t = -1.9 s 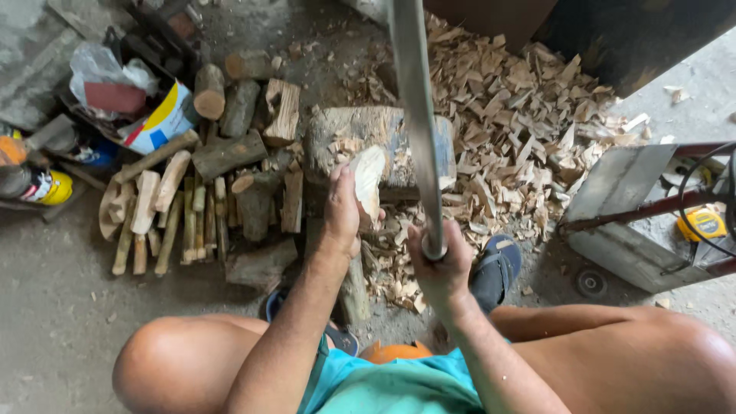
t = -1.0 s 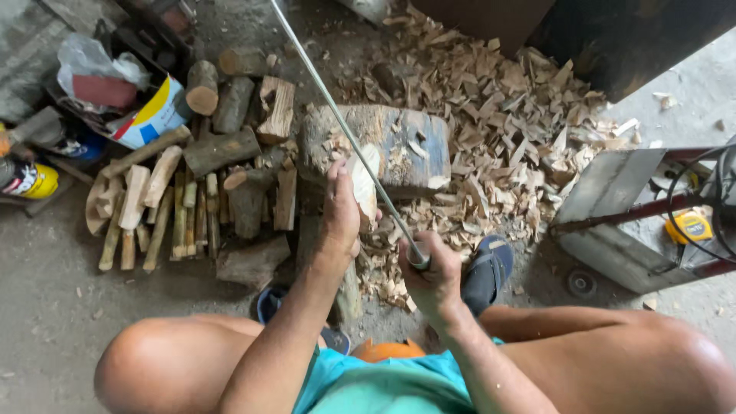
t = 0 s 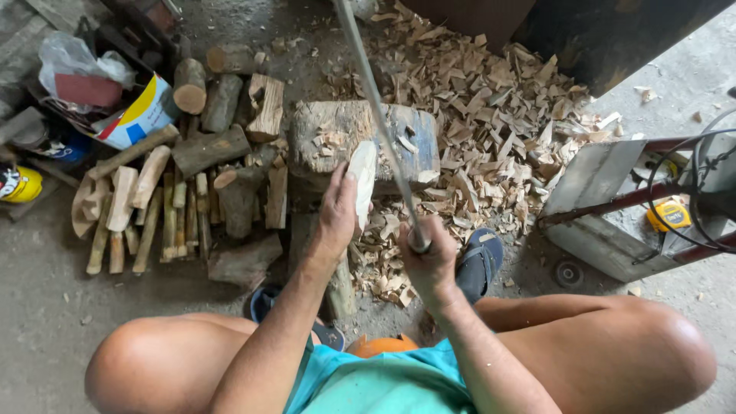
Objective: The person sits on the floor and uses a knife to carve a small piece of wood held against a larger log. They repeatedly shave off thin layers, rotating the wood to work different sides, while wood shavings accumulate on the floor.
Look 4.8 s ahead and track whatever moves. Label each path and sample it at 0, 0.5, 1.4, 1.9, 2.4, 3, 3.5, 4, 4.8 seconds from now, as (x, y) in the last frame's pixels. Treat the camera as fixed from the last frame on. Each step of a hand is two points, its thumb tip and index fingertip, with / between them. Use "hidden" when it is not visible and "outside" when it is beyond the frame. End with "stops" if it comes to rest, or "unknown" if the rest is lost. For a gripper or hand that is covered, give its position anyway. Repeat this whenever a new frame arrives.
long-bladed machete knife: (382, 127) (366, 140) (382, 142) (364, 144) (382, 130) (376, 138) (393, 115) (362, 112) (359, 132)
pale carved wood piece: (362, 182) (363, 196) (359, 186) (355, 206) (350, 194) (362, 207) (352, 131) (345, 136) (349, 156)
left hand: (349, 181)/(347, 166) (351, 179)/(359, 175) (342, 186)/(344, 168) (342, 188)/(347, 169) (332, 188)/(341, 169) (354, 186)/(373, 196) (364, 150)/(346, 117) (348, 148)/(339, 126) (353, 173)/(344, 139)
right hand: (405, 231)/(412, 234) (397, 250)/(399, 240) (403, 234)/(405, 227) (399, 236)/(398, 226) (402, 229)/(405, 214) (391, 235)/(391, 217) (394, 237)/(405, 237) (398, 230)/(404, 227) (397, 247)/(404, 240)

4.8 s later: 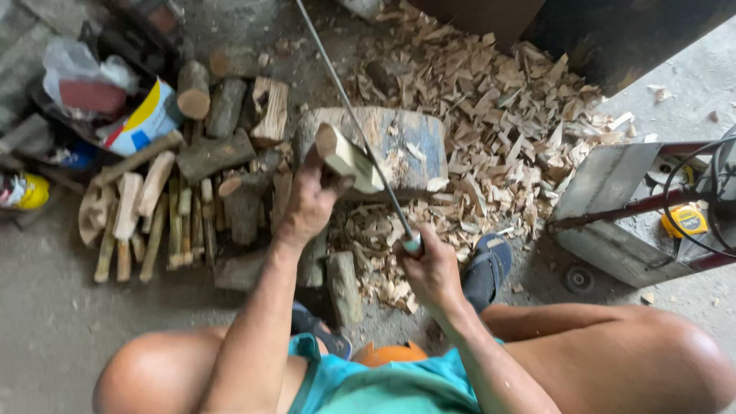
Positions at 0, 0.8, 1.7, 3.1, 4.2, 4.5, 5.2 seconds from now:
long-bladed machete knife: (360, 132) (380, 111) (391, 106) (396, 123) (349, 124) (391, 136) (383, 111)
pale carved wood piece: (350, 159) (358, 140) (347, 133) (342, 156) (332, 160) (328, 164) (358, 170)
left hand: (354, 176)/(344, 140) (359, 168)/(345, 131) (351, 166)/(341, 142) (349, 164)/(310, 124) (337, 165)/(303, 134) (335, 158)/(292, 153) (373, 181)/(345, 149)
right hand: (401, 248)/(407, 242) (406, 244)/(411, 230) (420, 229)/(420, 223) (411, 232)/(419, 233) (403, 232)/(405, 232) (405, 243)/(405, 220) (398, 236)/(402, 230)

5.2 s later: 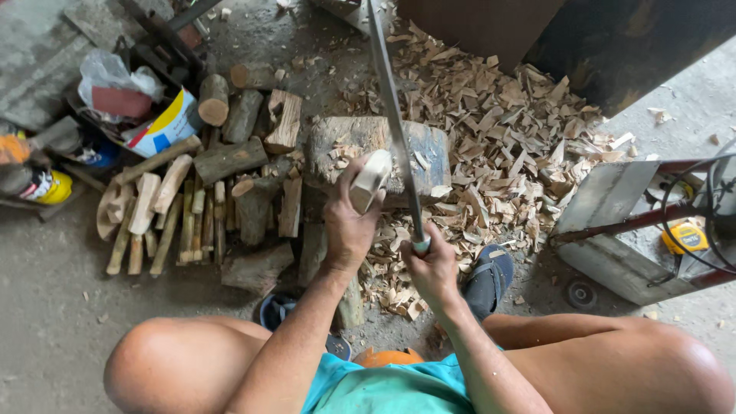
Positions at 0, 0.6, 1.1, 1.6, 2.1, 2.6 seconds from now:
long-bladed machete knife: (396, 127) (395, 128) (395, 132) (384, 138) (368, 145) (423, 138)
left hand: (384, 191)/(359, 159) (398, 186)/(370, 155) (399, 187)/(370, 156) (390, 190)/(369, 162) (379, 183)/(360, 162) (379, 186)/(356, 162)

